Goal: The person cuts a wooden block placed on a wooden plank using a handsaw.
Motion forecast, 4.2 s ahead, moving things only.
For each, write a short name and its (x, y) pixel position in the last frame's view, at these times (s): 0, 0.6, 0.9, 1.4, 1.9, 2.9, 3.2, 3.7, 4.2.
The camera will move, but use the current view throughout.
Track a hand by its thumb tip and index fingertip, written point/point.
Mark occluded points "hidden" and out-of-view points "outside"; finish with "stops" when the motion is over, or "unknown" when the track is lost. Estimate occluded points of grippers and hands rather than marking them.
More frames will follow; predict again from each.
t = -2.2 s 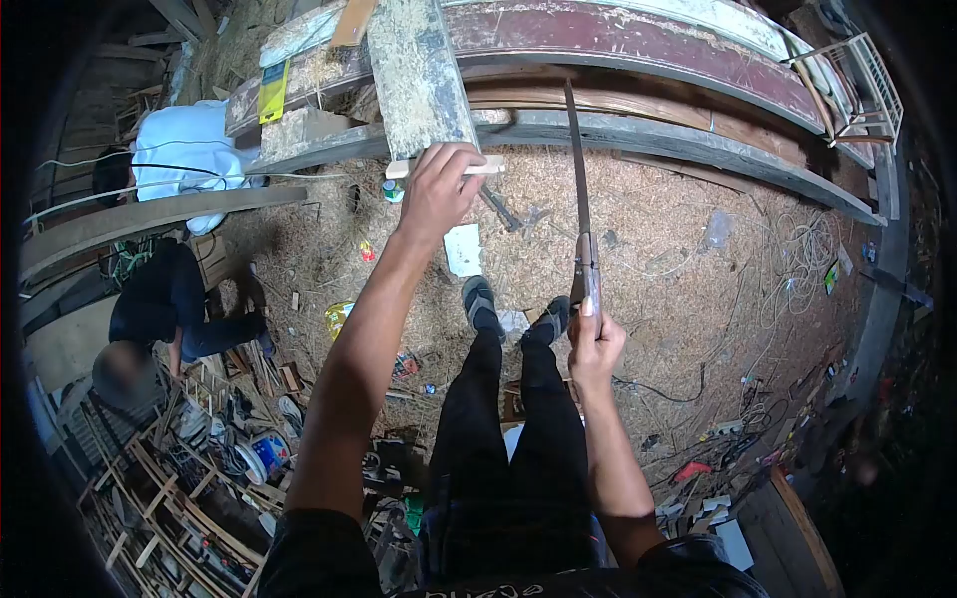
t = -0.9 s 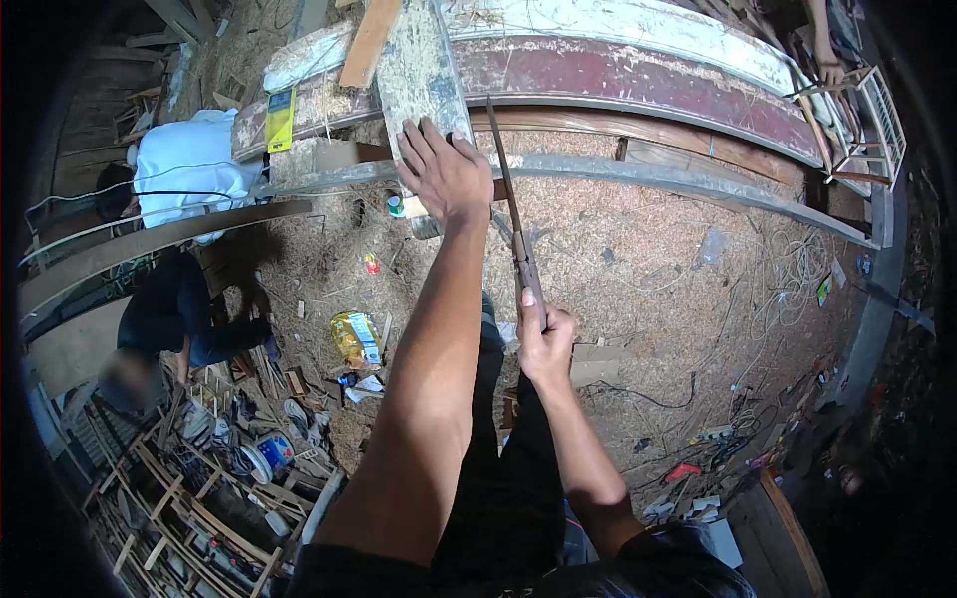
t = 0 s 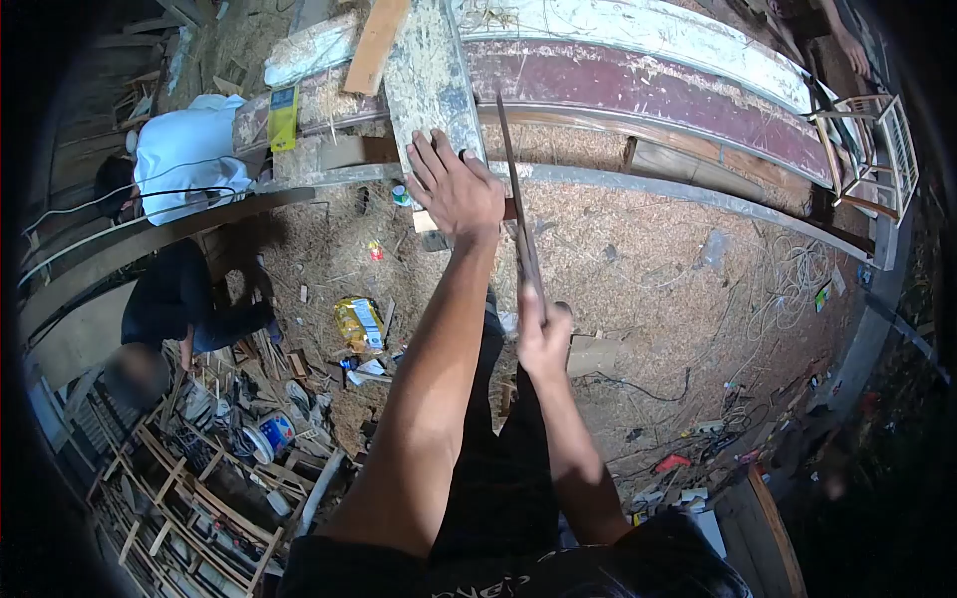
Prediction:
handsaw with dark handle: (520, 217) (530, 266) (521, 199) (509, 99) (507, 113) (537, 140) (512, 112) (499, 71) (608, 113)
small pale wooden block: (465, 215) (464, 215) (461, 192) (447, 110) stops
left hand: (466, 153)/(433, 129) (469, 154)/(429, 131) (465, 130)/(422, 111) (446, 55)/(401, 47) (453, 49)/(408, 38) stops
right hand: (527, 286)/(525, 324) (540, 342)/(533, 373) (533, 268)/(526, 305) (533, 151)/(529, 198) (522, 187)/(518, 240) (572, 207)/(566, 263) (536, 173)/(532, 232) (517, 119)/(516, 174) (643, 178)/(632, 231)

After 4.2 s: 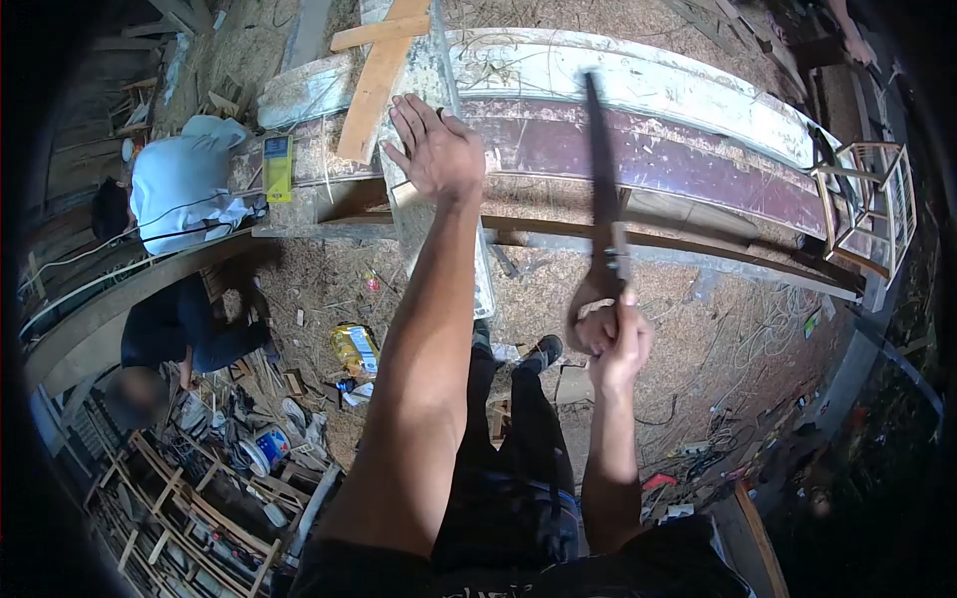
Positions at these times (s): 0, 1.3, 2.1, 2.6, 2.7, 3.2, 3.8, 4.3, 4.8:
handsaw with dark handle: (607, 217) (551, 138) hidden hidden hidden hidden (624, 469) (530, 262) (492, 218)
small pale wooden block: (440, 182) (443, 226) outside hidden hidden hidden (427, 301) (427, 171) (425, 165)
left hand: (447, 116)/(407, 97) (466, 235)/(460, 211) unknown
right hand: (634, 289)/(617, 337) (511, 205)/(513, 202) unknown

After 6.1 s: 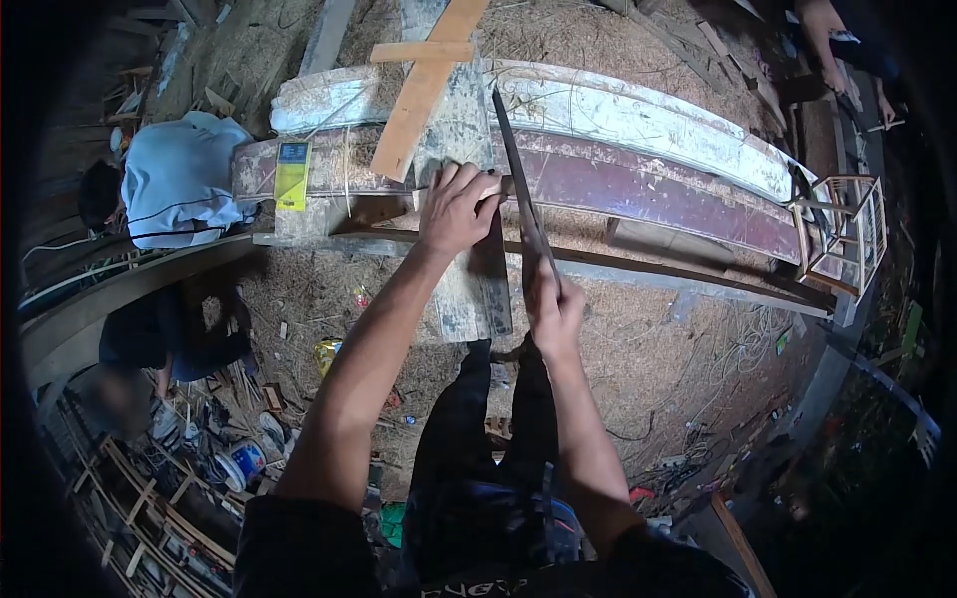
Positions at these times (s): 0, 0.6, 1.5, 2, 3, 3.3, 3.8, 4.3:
handsaw with dark handle: (528, 206) (542, 287) (534, 226) (531, 219) (545, 261) (543, 271) (540, 252) (527, 199)
right hand: (544, 267)/(533, 300) (568, 362)/(549, 387) (560, 292)/(555, 328) (557, 282)/(550, 319) (571, 336)/(557, 372) (573, 362)/(550, 378) (568, 328)/(548, 357) (547, 251)/(538, 288)

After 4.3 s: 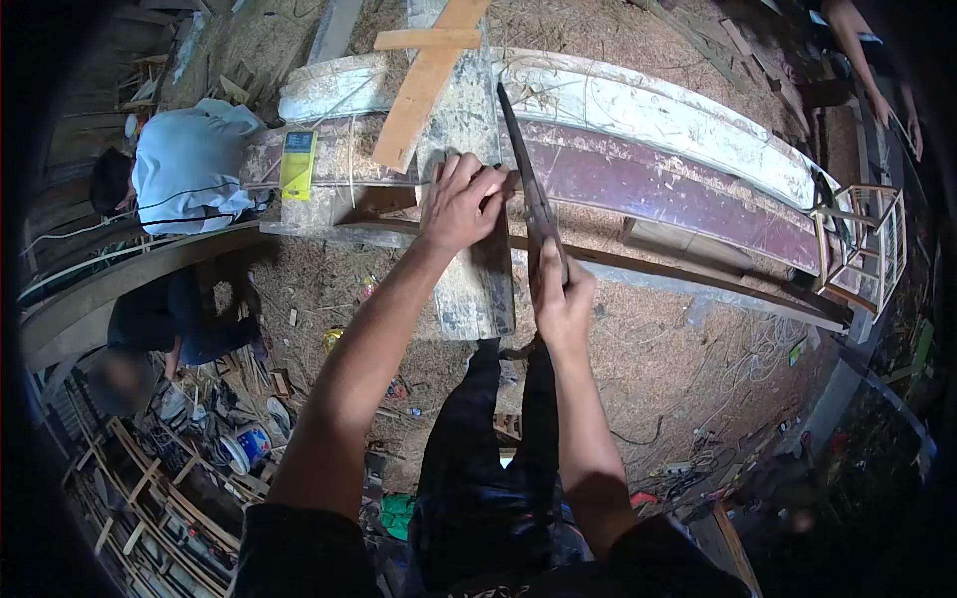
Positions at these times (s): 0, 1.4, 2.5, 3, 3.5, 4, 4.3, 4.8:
handsaw with dark handle: (532, 194) (539, 218) (543, 256) (537, 229) (535, 209) (540, 303) (613, 286) outside
small pale wooden block: (468, 185) (466, 187) (478, 189) (470, 187) (471, 187) (471, 188) (475, 191) outside
left hand: (505, 198)/(505, 175) (505, 199)/(504, 180) (506, 198)/(505, 174) (506, 200)/(503, 177) (505, 200)/(502, 177) (504, 202)/(501, 177) (503, 201)/(511, 182) (465, 594)/(484, 552)
right hand: (552, 251)/(542, 289) (562, 276)/(551, 316) (546, 330)/(535, 361) (554, 301)/(537, 338) (550, 277)/(538, 317) (555, 376)/(540, 402) (594, 373)/(594, 395) outside

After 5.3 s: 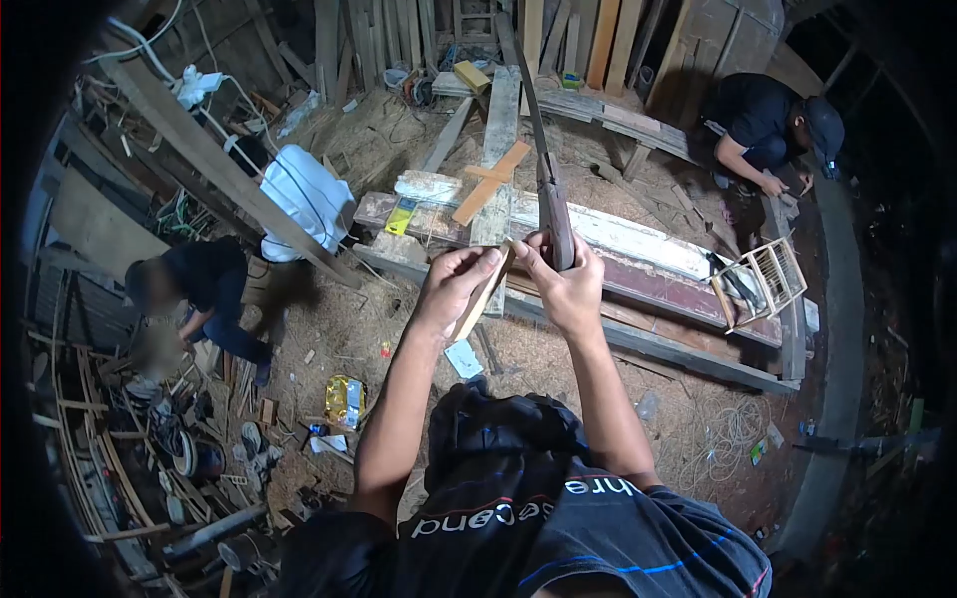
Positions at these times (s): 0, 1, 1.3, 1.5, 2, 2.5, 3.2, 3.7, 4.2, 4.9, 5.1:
handsaw with dark handle: (547, 176) (652, 171) (583, 175) (549, 190) (538, 237) (530, 244) (456, 263) (440, 268) (481, 244) stops
small pale wooden block: (480, 292) (442, 258) (455, 260) (442, 259) (442, 256) (436, 276) (393, 275) (405, 273) (428, 279) (421, 267) (419, 267)
left hand: (492, 255)/(504, 258) (446, 232)/(450, 219) (422, 225)/(445, 216) (413, 219)/(439, 211) (413, 221)/(430, 202) (435, 252)/(431, 218) (386, 265)/(390, 237) (369, 272)/(380, 240) (377, 264)/(386, 244) (380, 264)/(391, 248) (369, 262)/(383, 242)
right hand: (521, 249)/(533, 248) (607, 238)/(623, 231) (542, 242)/(561, 237) (522, 243)/(539, 251) (543, 241)/(557, 267) (530, 273)/(522, 280) (463, 272)/(464, 284) (442, 285)/(456, 291) (488, 278)/(493, 269) (460, 283)/(476, 269) (466, 281)/(479, 270)

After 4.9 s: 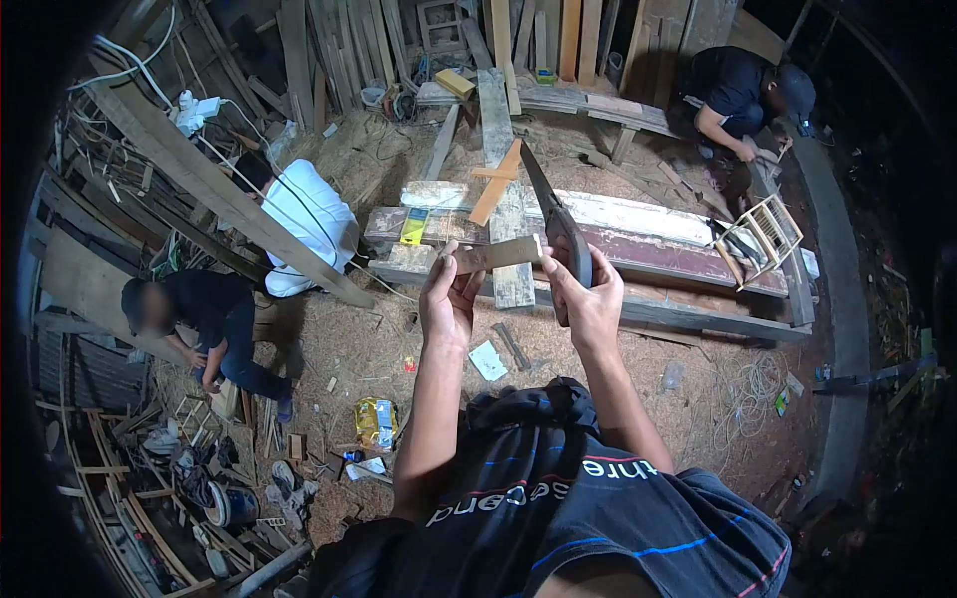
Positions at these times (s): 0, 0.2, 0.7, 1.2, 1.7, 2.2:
handsaw with dark handle: (556, 218) (556, 217) (571, 224) (565, 222) (531, 250) (532, 256)
left hand: (447, 259)/(451, 244) (441, 257)/(443, 238) (428, 260)/(450, 229) (445, 260)/(443, 227) (454, 263)/(436, 233) (451, 268)/(435, 244)
right hand: (550, 258)/(557, 246) (554, 257)/(559, 247) (570, 247)/(575, 242) (565, 246)/(570, 244) (533, 261)/(538, 264) (531, 267)/(536, 271)

